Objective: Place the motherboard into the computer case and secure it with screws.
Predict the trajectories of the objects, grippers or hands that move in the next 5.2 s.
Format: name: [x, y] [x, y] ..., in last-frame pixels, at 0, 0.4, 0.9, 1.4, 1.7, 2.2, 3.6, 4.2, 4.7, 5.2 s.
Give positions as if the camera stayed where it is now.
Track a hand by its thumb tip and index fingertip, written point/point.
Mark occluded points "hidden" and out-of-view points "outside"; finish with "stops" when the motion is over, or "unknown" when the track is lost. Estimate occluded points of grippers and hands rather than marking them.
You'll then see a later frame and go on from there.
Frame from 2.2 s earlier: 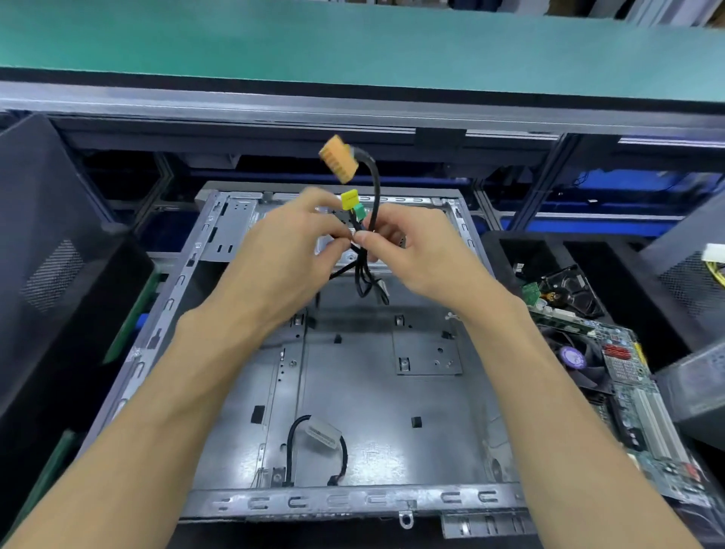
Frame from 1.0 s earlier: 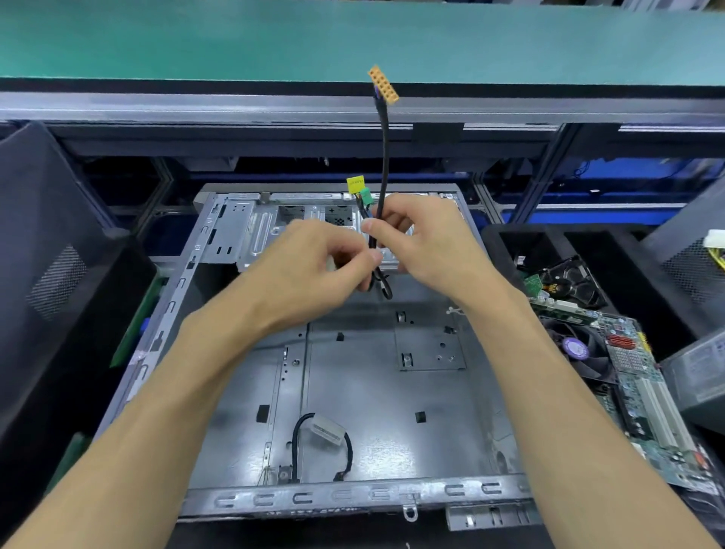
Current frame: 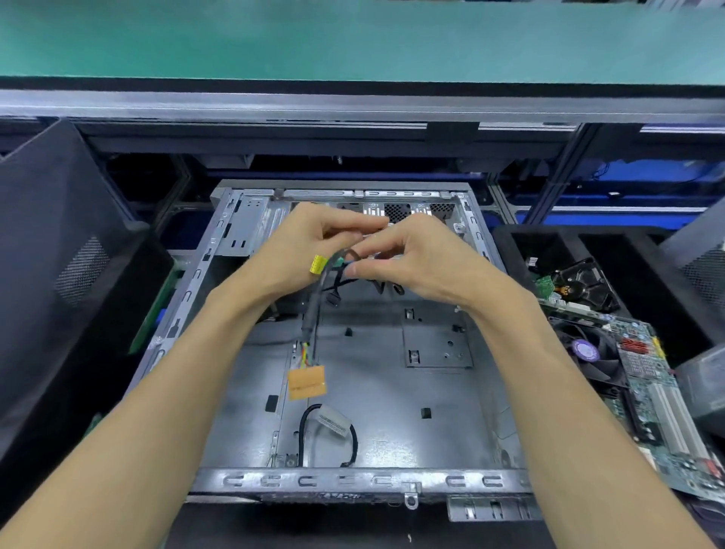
black cable bundle with orange, yellow and green connectors: [338, 272] [384, 250] [377, 247] [367, 252] [371, 250] [392, 254] [394, 252] [388, 250] stops
left hand: [352, 238]/[379, 223] [388, 251]/[383, 242] [382, 230]/[368, 252] [368, 230]/[358, 249] [372, 231]/[369, 248] [406, 239]/[396, 242] [373, 202]/[382, 209] [370, 209]/[375, 216] [384, 219]/[383, 217] [382, 224]/[392, 224]
right hand: [347, 269]/[342, 265] [374, 221]/[374, 233] [397, 245]/[395, 261] [361, 327]/[372, 362] [382, 355]/[385, 384] [423, 224]/[411, 242] [396, 230]/[411, 221] [409, 205]/[402, 214] [419, 190]/[419, 211] [436, 273]/[438, 282]

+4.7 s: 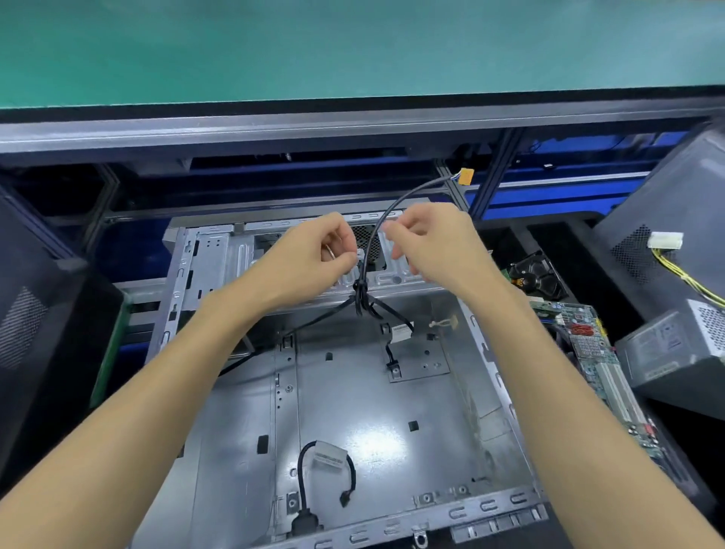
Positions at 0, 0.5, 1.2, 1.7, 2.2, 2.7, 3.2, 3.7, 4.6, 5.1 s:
black cable bundle with orange, yellow and green connectors: [361, 283] [361, 286] [361, 286] [359, 284] [361, 283] [362, 284] [362, 283] [363, 285] [380, 282] [380, 282]
green motherboard with CPU fan: [587, 364] [587, 364] [587, 364] [587, 364] [587, 364] [587, 364] [587, 364] [587, 364] [587, 364] [590, 379]
left hand: [356, 255]/[355, 254] [355, 261]/[365, 261] [371, 268]/[380, 256] [364, 266]/[369, 265] [363, 262]/[376, 263] [363, 262]/[375, 262] [377, 263]/[358, 255] [368, 248]/[353, 250] [543, 233]/[535, 243] [591, 271]/[514, 271]
right hand: [387, 222]/[389, 243] [411, 302]/[414, 309] [409, 264]/[396, 245] [399, 275]/[378, 257] [432, 286]/[429, 266] [407, 228]/[402, 229] [395, 250]/[404, 271] [406, 245]/[404, 246] [593, 250]/[589, 258] [654, 315]/[655, 324]

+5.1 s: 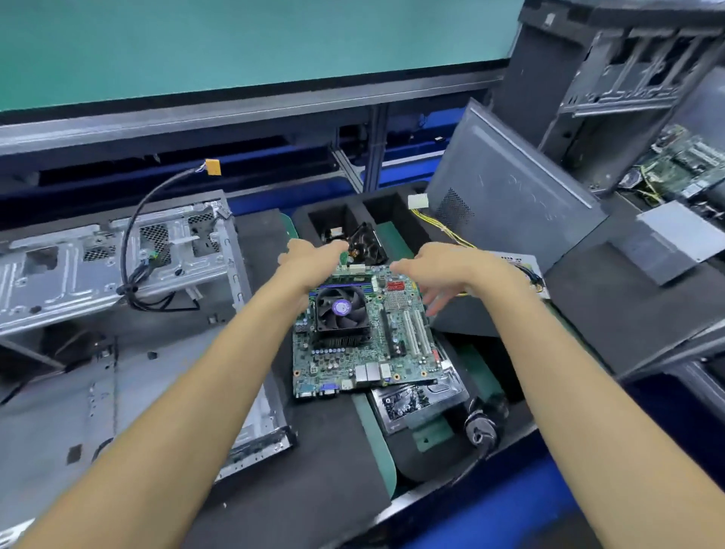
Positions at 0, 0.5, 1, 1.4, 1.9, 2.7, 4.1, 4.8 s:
green motherboard with CPU fan: [364, 328] [366, 330] [365, 329] [367, 326] [367, 327] [365, 324] [369, 300] [364, 290]
left hand: [344, 239]/[304, 247] [334, 274]/[279, 294] [340, 293]/[316, 311] [348, 291]/[324, 305] [346, 292]/[330, 304] [340, 290]/[311, 298] [329, 252]/[287, 267] [310, 219]/[277, 239]
right hand: [391, 267]/[412, 273] [383, 293]/[401, 298] [378, 305]/[407, 298] [379, 307]/[403, 310] [392, 313]/[426, 297] [393, 307]/[409, 304] [421, 257]/[440, 268] [428, 239]/[443, 269]

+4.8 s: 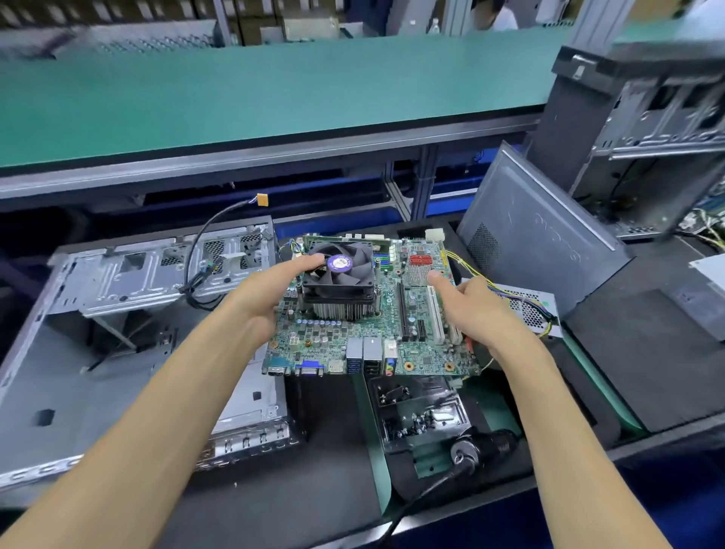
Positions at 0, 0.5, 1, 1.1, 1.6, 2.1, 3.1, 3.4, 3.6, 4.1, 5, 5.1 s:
green motherboard with CPU fan: [369, 308] [298, 311] [139, 393] [128, 404] [148, 398] [170, 394] [204, 371] [210, 360] [212, 359] stops
left hand: [324, 244]/[303, 259] [222, 243]/[218, 249] [38, 338]/outside [30, 354]/[3, 409] [70, 353]/[80, 384] [113, 350]/[109, 389] [146, 335]/[145, 361] [155, 331]/[150, 364] [158, 328]/[149, 360] [159, 324]/[155, 356] [162, 395]/[132, 441] [166, 409]/[156, 444]
right hand: [431, 268]/[450, 297] [362, 252]/[406, 272] [213, 321]/[266, 339] [205, 333]/[256, 354] [210, 354]/[255, 355] [223, 348]/[246, 346] [227, 344]/[265, 320] [225, 335]/[268, 315] [215, 331]/[269, 316] [196, 346]/[268, 317] [202, 350]/[270, 316] [202, 351]/[271, 316]

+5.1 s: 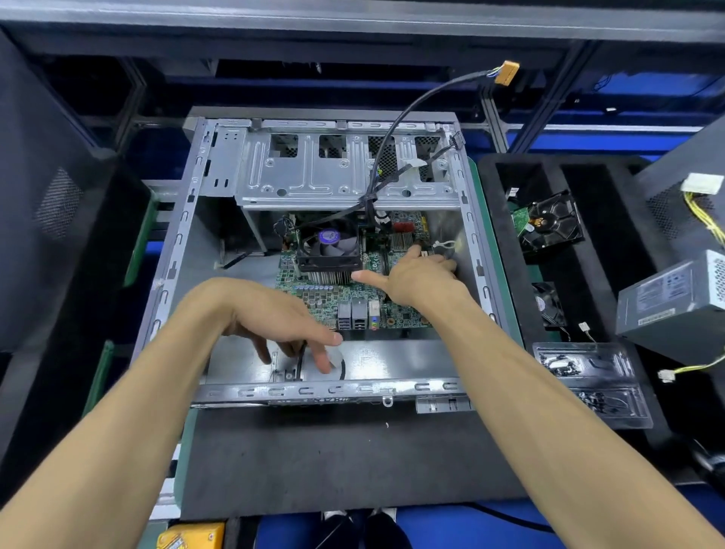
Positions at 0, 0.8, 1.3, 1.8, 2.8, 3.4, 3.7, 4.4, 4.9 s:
green motherboard with CPU fan: [356, 275] [356, 276] [360, 281] [363, 283] [365, 296] stops
short black cable with white label: [330, 353] [271, 330] [273, 323] [270, 329] [271, 320] [277, 321] [284, 325] [260, 341] [284, 328]
left hand: [342, 338]/[326, 372] [294, 293]/[278, 323] [284, 295]/[271, 301] [282, 320]/[275, 309] [305, 291]/[309, 284] [294, 305]/[314, 293] [293, 313]/[316, 299] [300, 336]/[288, 335] [298, 339]/[298, 340]
right hand: [354, 272]/[422, 244] [355, 279]/[421, 243] [384, 281]/[431, 243] [381, 297]/[427, 255] [370, 295]/[384, 257] [338, 301]/[347, 243] stops

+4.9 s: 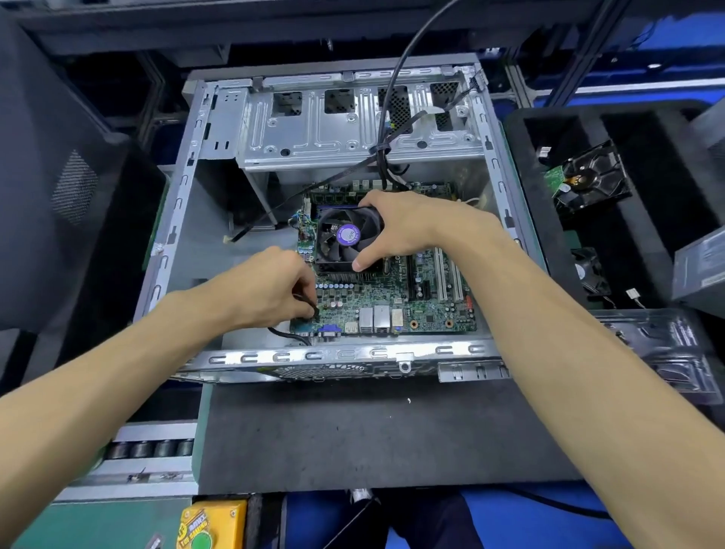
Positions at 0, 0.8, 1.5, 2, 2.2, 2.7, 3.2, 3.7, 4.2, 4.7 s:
green motherboard with CPU fan: [381, 263] [381, 262] [381, 263] [382, 263] [382, 264] [383, 263] [381, 264] [379, 271] [384, 278] [378, 277]
short black cable with white label: [297, 301] [303, 299] [306, 301] [308, 304] [311, 305] [316, 307] [297, 304] [308, 309] stops
left hand: [311, 310]/[310, 310] [315, 310]/[314, 308] [317, 310]/[313, 309] [316, 312]/[314, 311] [315, 314]/[311, 312] [319, 319]/[315, 311] [283, 319]/[280, 323] [288, 316]/[283, 328] [291, 314]/[294, 328] [289, 313]/[290, 322]
right hand: [352, 266]/[360, 203] [352, 268]/[362, 204] [352, 268]/[361, 203] [352, 269]/[361, 203] [352, 272]/[362, 209] [350, 278]/[362, 204] [361, 279]/[353, 208] [360, 292]/[349, 219] [367, 301]/[358, 225] [357, 301]/[346, 225]

